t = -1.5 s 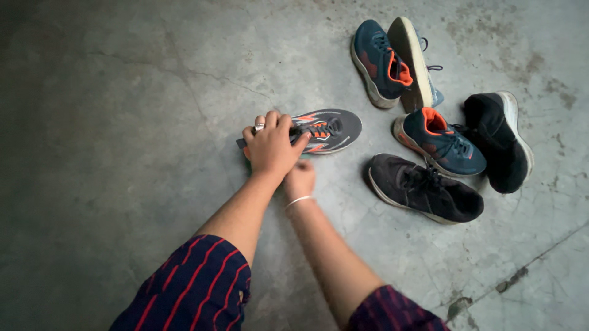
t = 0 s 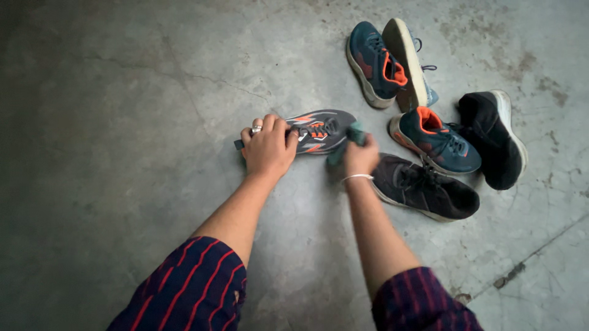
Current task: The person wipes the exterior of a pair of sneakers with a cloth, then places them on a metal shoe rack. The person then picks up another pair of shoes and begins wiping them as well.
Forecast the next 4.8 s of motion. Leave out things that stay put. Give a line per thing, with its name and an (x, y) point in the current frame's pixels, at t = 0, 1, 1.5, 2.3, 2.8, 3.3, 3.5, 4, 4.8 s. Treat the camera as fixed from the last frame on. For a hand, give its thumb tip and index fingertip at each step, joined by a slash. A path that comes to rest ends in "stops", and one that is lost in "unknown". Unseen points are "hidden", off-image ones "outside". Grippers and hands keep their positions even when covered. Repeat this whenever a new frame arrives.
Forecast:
teal cleaning cloth: (348, 142) (346, 117) (332, 97) (283, 120) (322, 114) (339, 110) (326, 118) (333, 115) (306, 119)
left hand: (295, 134)/(286, 132) (311, 164)/(302, 140) (307, 162)/(305, 137) (308, 162)/(302, 146) (307, 159)/(304, 134) (308, 161)/(299, 133) (310, 161)/(300, 133) (308, 157)/(297, 131) (307, 157)/(301, 137)
right hand: (352, 139)/(361, 131) (352, 116)/(344, 100) (342, 104)/(336, 90) (299, 126)/(290, 120) (333, 119)/(324, 108) (347, 125)/(338, 104) (335, 142)/(316, 120) (340, 132)/(327, 111) (323, 137)/(309, 122)

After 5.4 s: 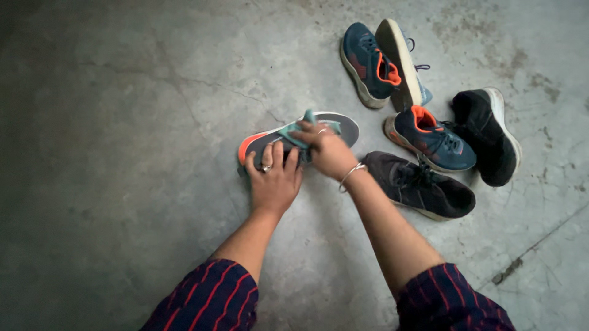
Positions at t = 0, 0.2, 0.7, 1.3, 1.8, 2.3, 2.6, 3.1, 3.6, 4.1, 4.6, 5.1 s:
gray sneaker with orange heel: (298, 143) (293, 142) (298, 141) (297, 140) (294, 137) (292, 137) (293, 136) (294, 135) (293, 133) (289, 130) (291, 135) (290, 135)
teal cleaning cloth: (302, 131) (322, 120) (296, 126) (297, 124) (302, 118) (323, 107) (327, 105) (296, 115) (285, 122) (308, 101) (296, 112) (292, 112)
left hand: (300, 166)/(293, 148) (298, 168)/(291, 150) (299, 168)/(292, 151) (298, 165)/(290, 148) (298, 163)/(290, 146) (297, 163)/(289, 145) (298, 162)/(290, 144) (298, 160)/(289, 142) (296, 159)/(288, 138) (295, 156)/(286, 137) (293, 155)/(286, 132) (290, 154)/(283, 134)
right hand: (321, 145)/(307, 129) (327, 137)/(319, 121) (313, 146)/(293, 130) (315, 144)/(297, 129) (307, 142)/(289, 123) (320, 134)/(307, 119) (324, 131)/(309, 117) (311, 138)/(295, 122) (305, 136)/(283, 124) (313, 127)/(297, 113) (311, 125)/(293, 110) (313, 124)/(298, 112)

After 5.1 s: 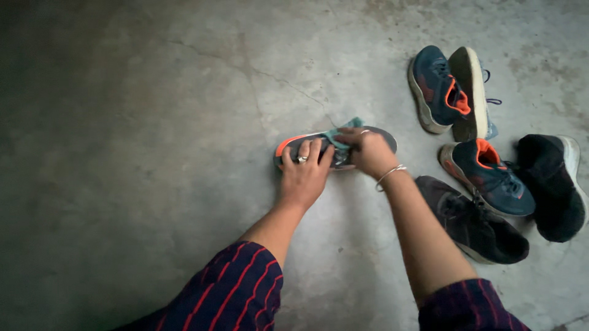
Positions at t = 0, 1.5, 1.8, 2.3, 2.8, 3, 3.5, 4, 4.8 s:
teal cleaning cloth: (342, 132) (345, 130) (349, 128) (352, 128) (359, 137) (362, 141) (369, 151) (370, 147) (349, 172)
left hand: (330, 167)/(330, 147) (329, 168)/(318, 139) (328, 169)/(317, 141) (328, 169)/(317, 141) (327, 170)/(317, 142) (325, 170)/(315, 142) (325, 164)/(317, 133) (329, 160)/(319, 129) (335, 166)/(319, 151)
right hand: (358, 149)/(347, 135) (349, 146)/(334, 135) (346, 143)/(333, 132) (359, 144)/(349, 132) (347, 148)/(330, 134) (362, 147)/(352, 134) (346, 175)/(357, 150) (345, 166)/(361, 145) (347, 177)/(361, 170)

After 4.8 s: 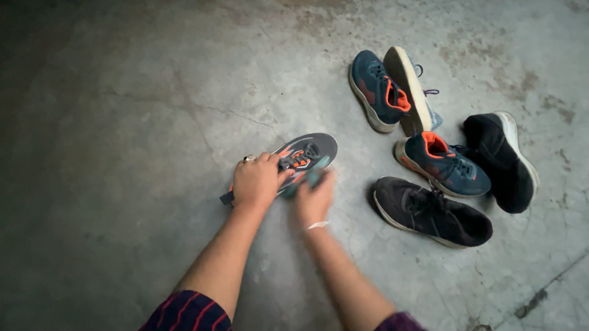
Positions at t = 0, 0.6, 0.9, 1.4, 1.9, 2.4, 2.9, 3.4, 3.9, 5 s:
gray sneaker with orange heel: (287, 165) (288, 167) (292, 165) (294, 141) (275, 102) (213, 62) (133, 21) outside outside outside
teal cleaning cloth: (311, 175) (323, 170) (282, 187) (319, 136) (315, 58) (241, 4) outside outside outside outside
left hand: (292, 172)/(273, 163) (291, 167)/(277, 164) (293, 165)/(276, 160) (285, 140)/(267, 134) (239, 84)/(218, 76) (81, 11)/(64, 8) outside outside outside outside
right hand: (310, 180)/(321, 169) (319, 172)/(329, 164) (270, 202)/(280, 189) (312, 157)/(319, 144) (310, 66)/(322, 52) (245, 9)/outside outside outside outside outside

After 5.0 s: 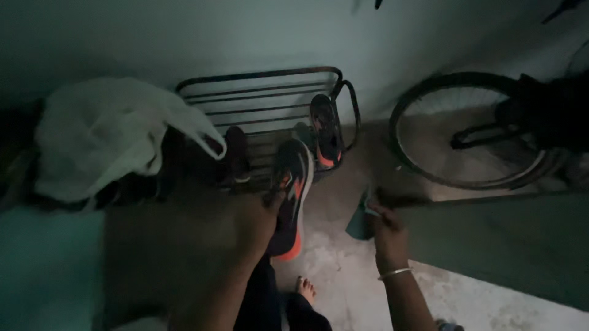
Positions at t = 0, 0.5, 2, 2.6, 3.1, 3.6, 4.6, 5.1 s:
gray sneaker with orange heel: (289, 198) (297, 152) (312, 130) stops
teal cleaning cloth: (363, 219) (330, 201) (374, 109) (377, 96) (370, 92) (362, 77) (385, 126) (390, 151)
left hand: (283, 193)/(270, 198) (305, 153)/(293, 158) (304, 129)/(308, 100) (289, 91)/(290, 63) (286, 81)/(290, 63) (288, 74)/(291, 58) (294, 76)/(299, 57) (294, 84)/(299, 54)
right hand: (375, 214)/(371, 205) (340, 199)/(336, 190) (377, 123)/(377, 109) (379, 122)/(378, 109) (373, 110)/(372, 94) (365, 85)/(368, 79) (378, 131)/(388, 132) (388, 160)/(400, 144)

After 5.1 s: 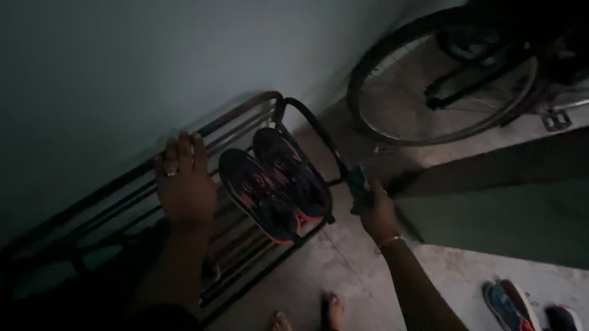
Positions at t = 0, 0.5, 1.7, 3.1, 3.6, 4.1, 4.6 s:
teal cleaning cloth: (358, 188) (441, 262) outside outside outside outside outside
left hand: (208, 174)/(194, 138) (284, 251)/(275, 220) outside outside outside outside outside
right hand: (360, 201)/(365, 176) (456, 284)/(455, 254) outside outside outside outside outside

